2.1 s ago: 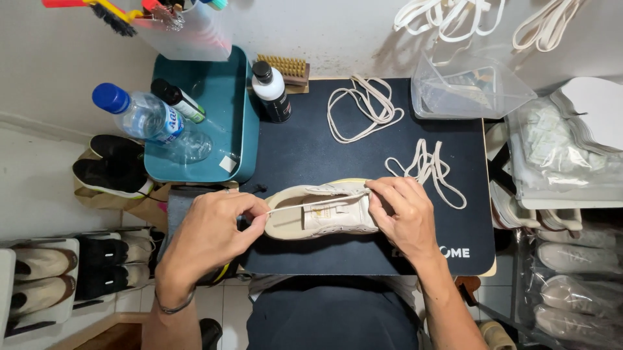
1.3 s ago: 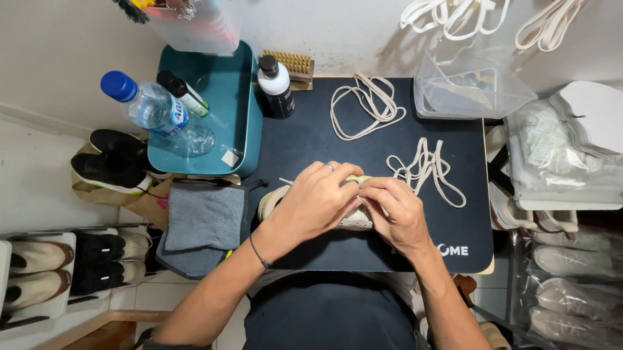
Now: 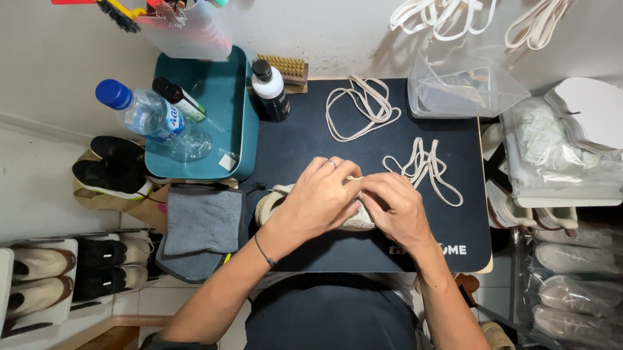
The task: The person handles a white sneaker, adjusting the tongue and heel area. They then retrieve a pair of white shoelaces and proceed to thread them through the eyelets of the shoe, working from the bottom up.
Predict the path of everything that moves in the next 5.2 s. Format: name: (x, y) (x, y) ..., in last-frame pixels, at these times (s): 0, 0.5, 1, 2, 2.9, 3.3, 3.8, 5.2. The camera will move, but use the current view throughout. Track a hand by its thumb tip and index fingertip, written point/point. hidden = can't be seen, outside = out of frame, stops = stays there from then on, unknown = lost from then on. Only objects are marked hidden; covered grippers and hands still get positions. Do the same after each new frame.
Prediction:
white sneaker: (326, 206) (332, 206) (319, 208) (327, 207) (336, 209) (331, 211) (334, 206) (340, 194)
white shoelace: (358, 190) (345, 194) (308, 195) (355, 191) (344, 199) (358, 184) (368, 170) (382, 203)
left hand: (358, 204)/(354, 192) (328, 197)/(320, 201) (245, 200)/(242, 208) (349, 192)/(341, 192) (327, 213)/(329, 189) (342, 180)/(326, 186) (360, 179)/(353, 184) (373, 200)/(370, 196)
right hand: (361, 191)/(356, 187) (362, 190)/(359, 186) (362, 186)/(358, 183) (363, 190)/(359, 185) (374, 187)/(376, 189) (378, 175)/(380, 177) (375, 169)/(378, 171) (383, 203)/(381, 207)

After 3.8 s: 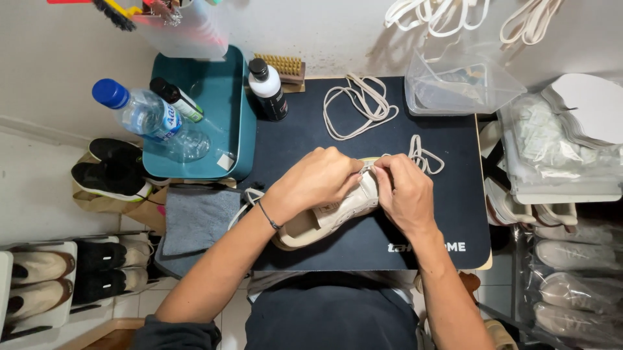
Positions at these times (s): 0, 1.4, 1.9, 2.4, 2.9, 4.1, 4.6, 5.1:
white sneaker: (333, 204) (338, 192) (339, 191) (342, 200) stops
white shoelace: (366, 168) (381, 201) (382, 201) (394, 182) (388, 170) (393, 166) (398, 166) (402, 161)
left hand: (358, 177)/(352, 182) (371, 198)/(369, 194) (380, 193)/(376, 189) (393, 177)/(393, 181) (388, 163)/(395, 175) (400, 145)/(403, 161) (407, 145)/(414, 154) (416, 147)/(417, 169)
right hand: (374, 167)/(377, 168) (382, 201)/(380, 204) (386, 202)/(378, 201) (387, 185)/(381, 187) (386, 191)/(382, 199) (396, 190)/(385, 203) (397, 189)/(386, 203) (403, 188)/(391, 201)

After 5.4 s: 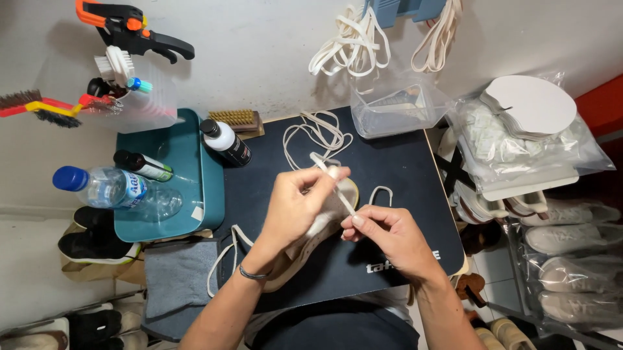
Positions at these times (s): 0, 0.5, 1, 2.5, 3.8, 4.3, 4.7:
white shoelace: (340, 192) (349, 197) (338, 194) (351, 201) (347, 202) (344, 206) (346, 207)
left hand: (345, 172)/(348, 193) (353, 195)/(359, 207) (335, 170)/(348, 177) (336, 224)/(356, 171) (335, 225)/(346, 164) (335, 222)/(349, 169) (337, 224)/(352, 176)
right hand: (351, 216)/(343, 230) (352, 215)/(345, 230) (355, 221)/(345, 234) (352, 225)/(351, 230) (346, 223)/(348, 227) (341, 220)/(342, 217) (342, 221)/(342, 216)

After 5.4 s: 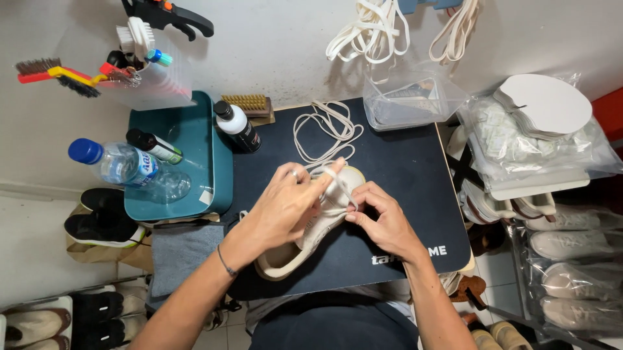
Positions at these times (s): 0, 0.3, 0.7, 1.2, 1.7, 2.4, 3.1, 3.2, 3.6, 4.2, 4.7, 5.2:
white shoelace: (339, 187) (320, 215) (312, 214) (338, 196) (346, 201) (345, 196) (351, 193) (350, 195) (349, 196) (338, 205) (349, 196) (333, 207)
left hand: (317, 210)/(336, 171) (276, 226)/(304, 182) (267, 248)/(276, 226) (327, 218)/(317, 215) (334, 216)/(327, 210) (337, 215)/(327, 214) (346, 216)/(341, 202) (344, 215)/(335, 211) (339, 216)/(329, 217) (327, 219)/(320, 208) (339, 214)/(332, 210) (320, 225)/(312, 208)

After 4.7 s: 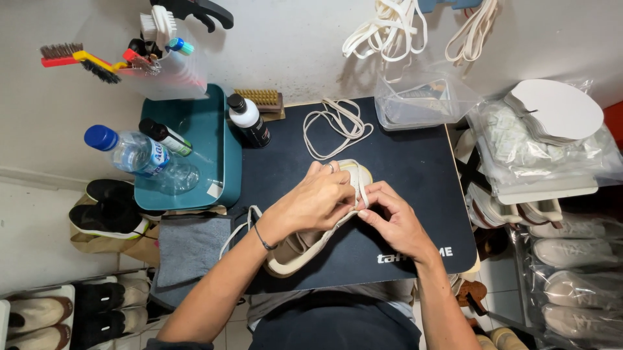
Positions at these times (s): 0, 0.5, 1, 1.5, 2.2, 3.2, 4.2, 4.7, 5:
white shoelace: (359, 194) (343, 204) (333, 206) (346, 196) (339, 209) (336, 200) (330, 201) stops
left hand: (349, 212)/(342, 208) (330, 222)/(322, 205) (307, 217)/(295, 215) (328, 216)/(319, 213) (320, 219)/(310, 218) (317, 220)/(312, 220) (310, 220)/(310, 215) (309, 210)/(309, 211) (318, 221)/(314, 217)
right hand: (358, 211)/(359, 210) (360, 211)/(361, 211) (360, 210)/(360, 209) (361, 211)/(360, 210) (360, 211)/(361, 210) (354, 211)/(355, 191) (357, 179)/(367, 165) (358, 172)/(365, 160) (354, 170)/(359, 157)

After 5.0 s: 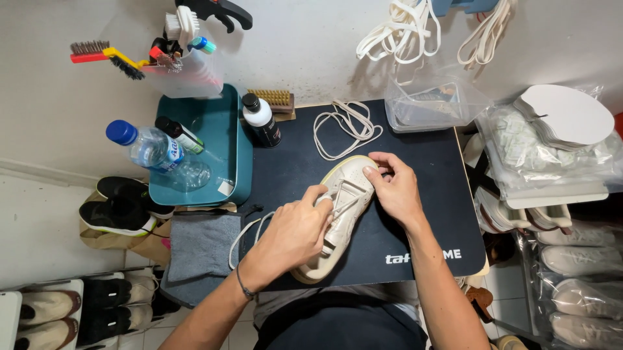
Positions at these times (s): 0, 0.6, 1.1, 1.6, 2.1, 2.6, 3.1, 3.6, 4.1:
white sneaker: (337, 216) (331, 228) (332, 231) (332, 231) (332, 231) (327, 225) (329, 219) stops
white shoelace: (341, 200) (327, 204) (332, 184) (360, 160) (378, 144) (325, 144) (361, 108) (340, 139) (342, 124)
left hand: (329, 218)/(325, 215) (322, 226)/(319, 223) (345, 162)/(333, 181) (358, 154)/(357, 169) (327, 114)/(331, 136) (336, 113)/(334, 132) (321, 118)/(324, 135) (329, 136)/(330, 145) (309, 124)/(316, 138)
right hand: (364, 169)/(370, 157) (341, 169)/(342, 158) (351, 174)/(350, 184) (354, 163)/(366, 116) (411, 168)/(400, 152) (333, 168)/(329, 154) (398, 97)/(384, 116) (346, 128)/(337, 112) (365, 115)/(361, 133)

